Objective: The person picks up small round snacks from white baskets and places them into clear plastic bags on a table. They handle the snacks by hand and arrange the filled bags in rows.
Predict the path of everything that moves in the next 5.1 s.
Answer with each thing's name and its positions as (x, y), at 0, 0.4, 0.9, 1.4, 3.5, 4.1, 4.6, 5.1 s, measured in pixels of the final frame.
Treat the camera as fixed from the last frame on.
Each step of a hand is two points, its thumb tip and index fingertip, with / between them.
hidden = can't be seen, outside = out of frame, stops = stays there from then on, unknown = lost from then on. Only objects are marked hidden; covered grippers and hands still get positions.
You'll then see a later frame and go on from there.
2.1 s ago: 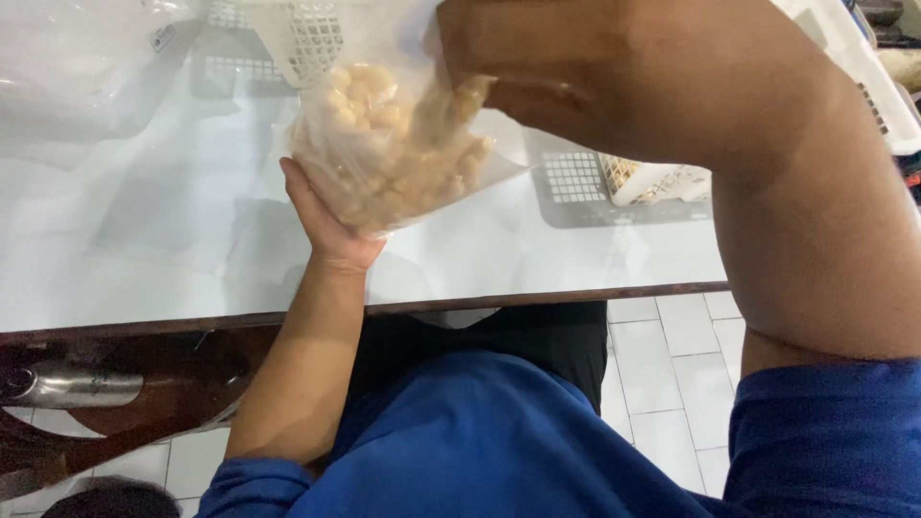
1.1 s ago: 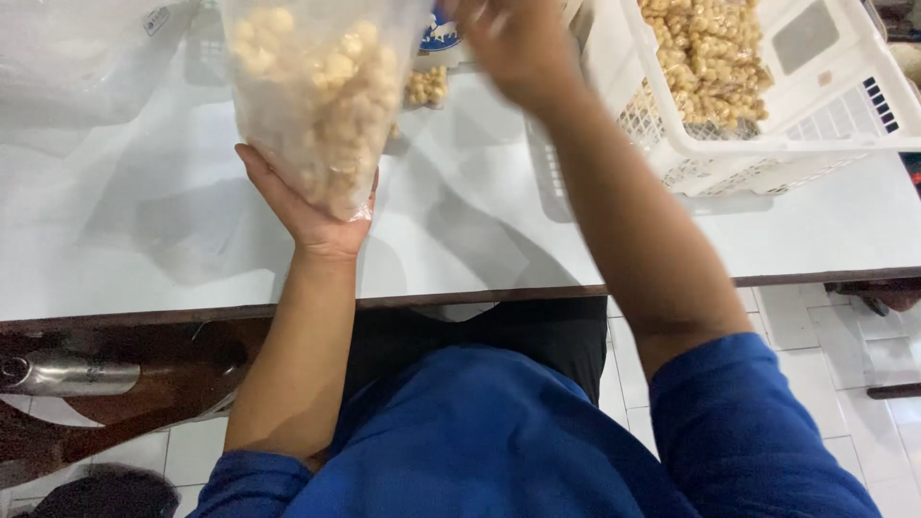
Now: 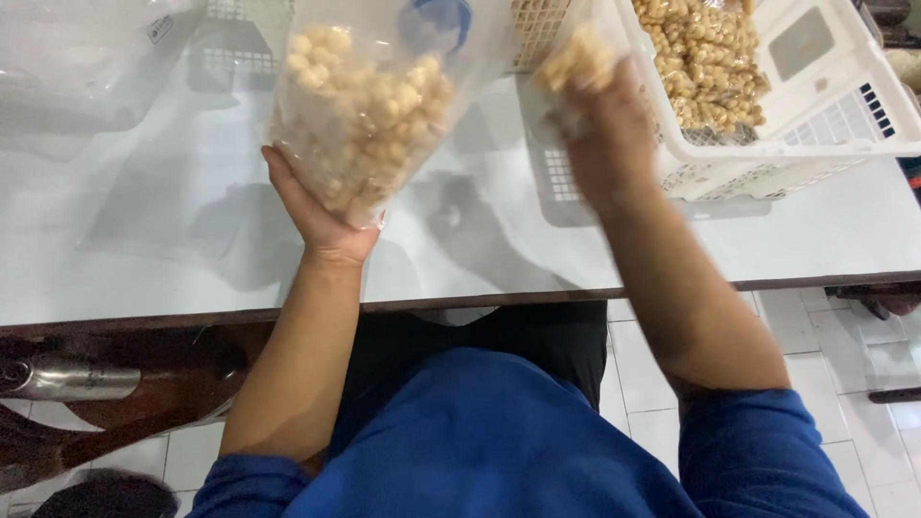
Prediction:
large clear bag of snack packets: (367, 112) (391, 132) (392, 132) (289, 91) (287, 91) (224, 97) (267, 90) (337, 117)
small packet of round snacks: (576, 60) (530, 81) (439, 124) hidden hidden hidden hidden hidden
small packet of round snacks: hidden hidden hidden (386, 91) (386, 91) (385, 147) (456, 253) (399, 9)
left hand: (266, 146)/(319, 100) (276, 150)/(332, 100) (278, 150)/(331, 107) (205, 148)/(245, 81) (203, 148)/(250, 85) (155, 154)/(190, 85) (182, 133)/(223, 82) (210, 138)/(259, 87)

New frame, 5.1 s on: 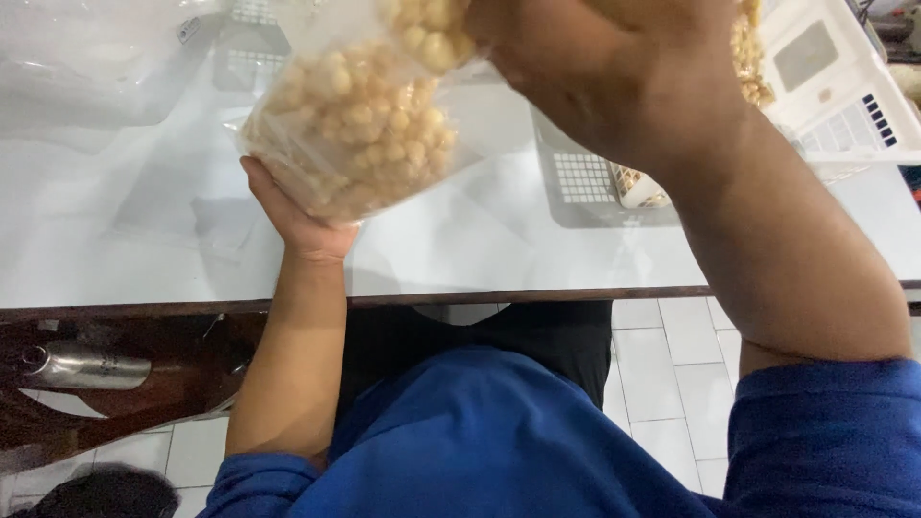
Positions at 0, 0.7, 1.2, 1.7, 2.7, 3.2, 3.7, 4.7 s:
large clear bag of snack packets: (353, 127) (377, 128) (423, 121) (518, 139) (516, 159) (525, 162) (516, 186) (513, 184)
left hand: (231, 145)/(278, 97) (256, 158)/(307, 103) (332, 161)/(368, 122) (493, 221)/(453, 136) (527, 188)/(485, 85) (520, 212)/(492, 120) (517, 247)/(485, 148) (510, 234)/(474, 147)
right hand: outside/(530, 41) (428, 25)/(453, 29) unknown

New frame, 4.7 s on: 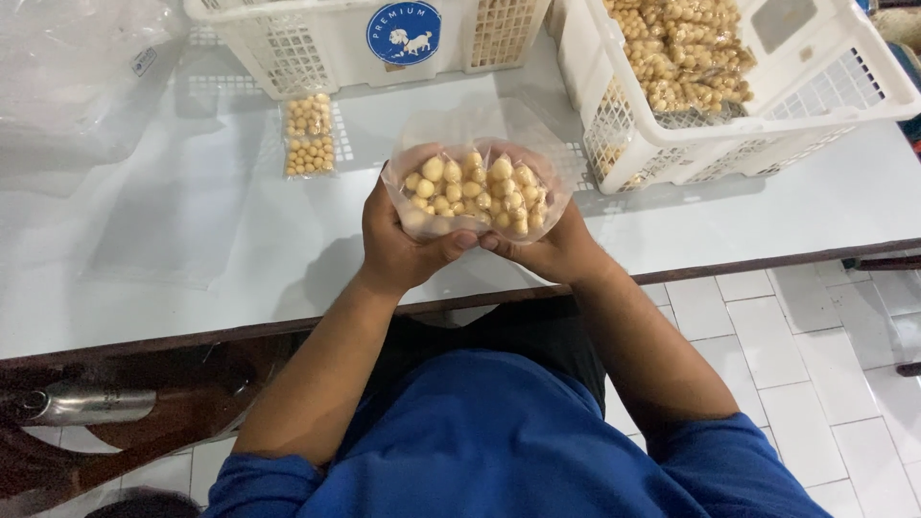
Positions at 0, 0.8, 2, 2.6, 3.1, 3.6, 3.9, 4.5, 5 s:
large clear bag of snack packets: (475, 187) (478, 198) (445, 128) (482, 156) (490, 181) (492, 161) (496, 177) (495, 180) (490, 195)
small packet of round snacks: (309, 155) (309, 155) (309, 155) (309, 155) (309, 155) (309, 155) (349, 182) (334, 130) (483, 134)
left hand: (476, 240)/(431, 153) (479, 252)/(431, 162) (403, 122)/(366, 82) (422, 164)/(429, 86) (474, 163)/(462, 145) (280, 7)/(263, 3) (365, 231)/(341, 224) (332, 158)/(316, 111) (470, 139)/(462, 115)
right hand: (478, 245)/(495, 179) (478, 252)/(507, 149) (538, 207)/(492, 157) (552, 219)/(497, 164) (575, 211)/(502, 169) (582, 192)/(505, 173) (595, 195)/(509, 173) (595, 195)/(509, 172) (588, 199)/(505, 172)

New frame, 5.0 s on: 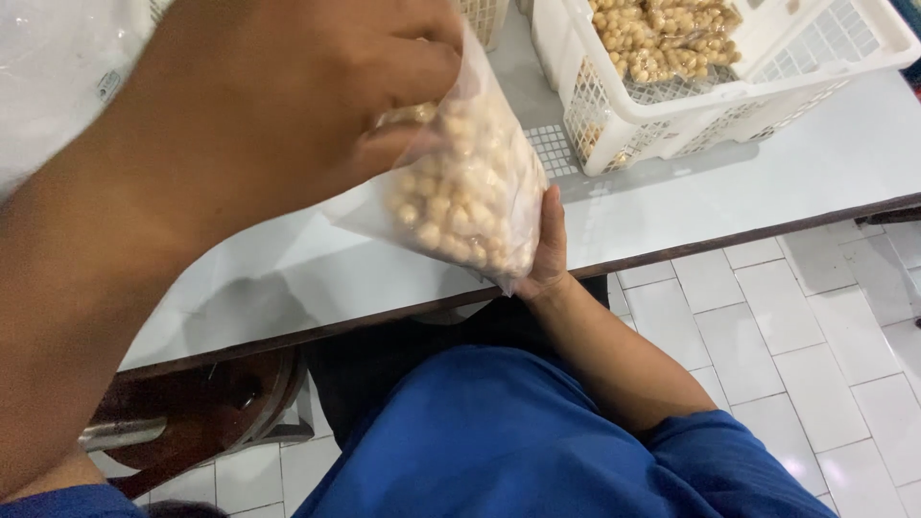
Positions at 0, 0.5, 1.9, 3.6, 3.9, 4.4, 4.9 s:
large clear bag of snack packets: (463, 180) (470, 159) (474, 170) (369, 163) (401, 189) (371, 220) (377, 231)
small packet of round snacks: (270, 123) (270, 123) (380, 142) hidden hidden hidden hidden
left hand: (419, 124)/(406, 99) (315, 52)/(337, 2) (329, 129)/(371, 99) (367, 81)/(362, 83) (363, 134)/(372, 119) (364, 110)/(342, 115) (353, 87)/(334, 115)
right hand: (564, 174)/(476, 155) (563, 173)/(477, 154) (558, 179)/(473, 156) (544, 79)/(522, 26) (435, 148)/(378, 128) (445, 219)/(385, 165) (466, 199)/(411, 170)

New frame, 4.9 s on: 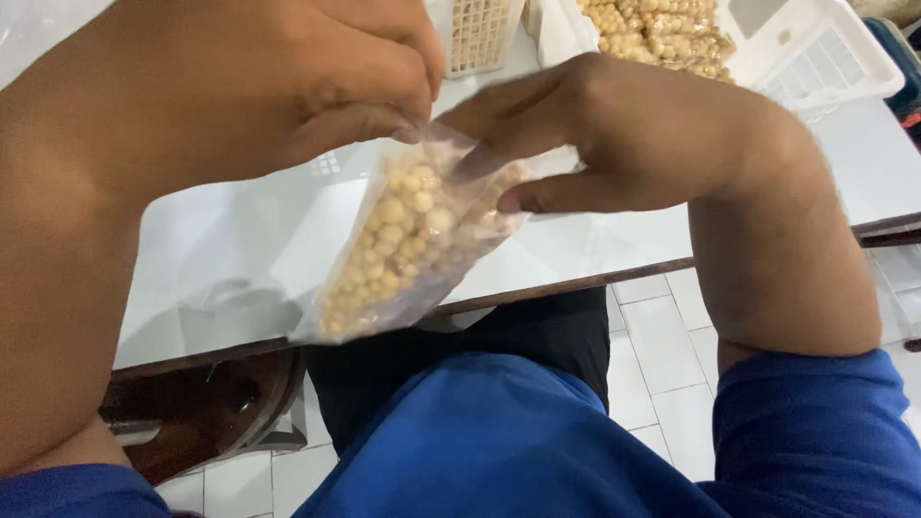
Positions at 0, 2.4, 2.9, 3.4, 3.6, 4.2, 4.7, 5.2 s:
large clear bag of snack packets: (407, 237) (484, 63) (540, 7) stops
bunch of small snack packets: hidden hidden hidden (727, 70) (727, 70) (706, 81) (731, 61) outside
left hand: (408, 103)/(388, 127) (443, 219)/(450, 220) (448, 215)/(453, 214) (435, 217)/(440, 214) (430, 222)/(436, 220) (440, 223)/(445, 221) (440, 222)/(445, 220) (440, 216)/(443, 213)
right hand: (505, 208)/(454, 180) outside unknown

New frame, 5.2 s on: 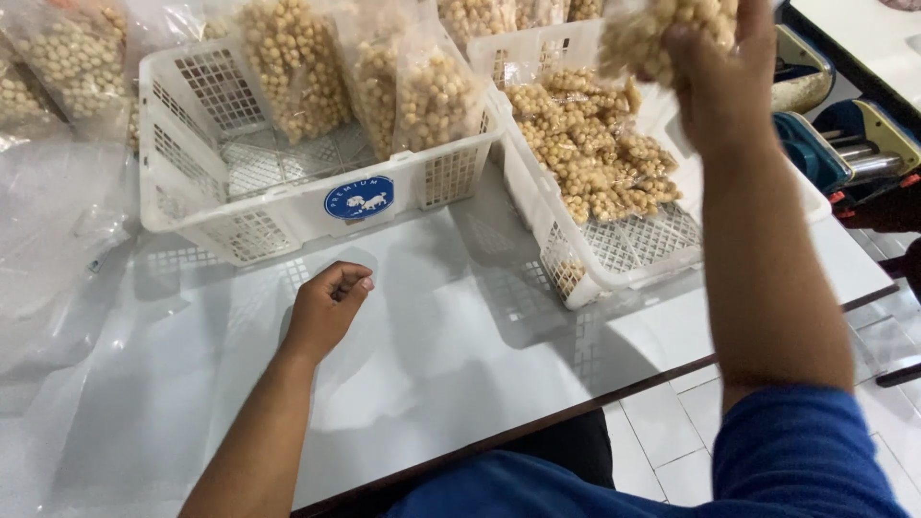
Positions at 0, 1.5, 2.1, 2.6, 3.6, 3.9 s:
bunch of small snack packets: (665, 35) (416, 245) (401, 254) (406, 257) (405, 261) (434, 231)
small packet of round snacks: hidden hidden hidden (364, 266) (320, 251) (320, 251)
left hand: (367, 283)/(371, 279) (300, 282)/(289, 272) (399, 277)/(392, 285) (351, 265)/(348, 270) (400, 281)/(390, 286) (365, 268)/(350, 272)
right hand: (679, 34)/outside (417, 256)/(415, 216) (407, 263)/(402, 224) (417, 248)/(411, 227) (404, 268)/(404, 231) (436, 236)/(437, 206)

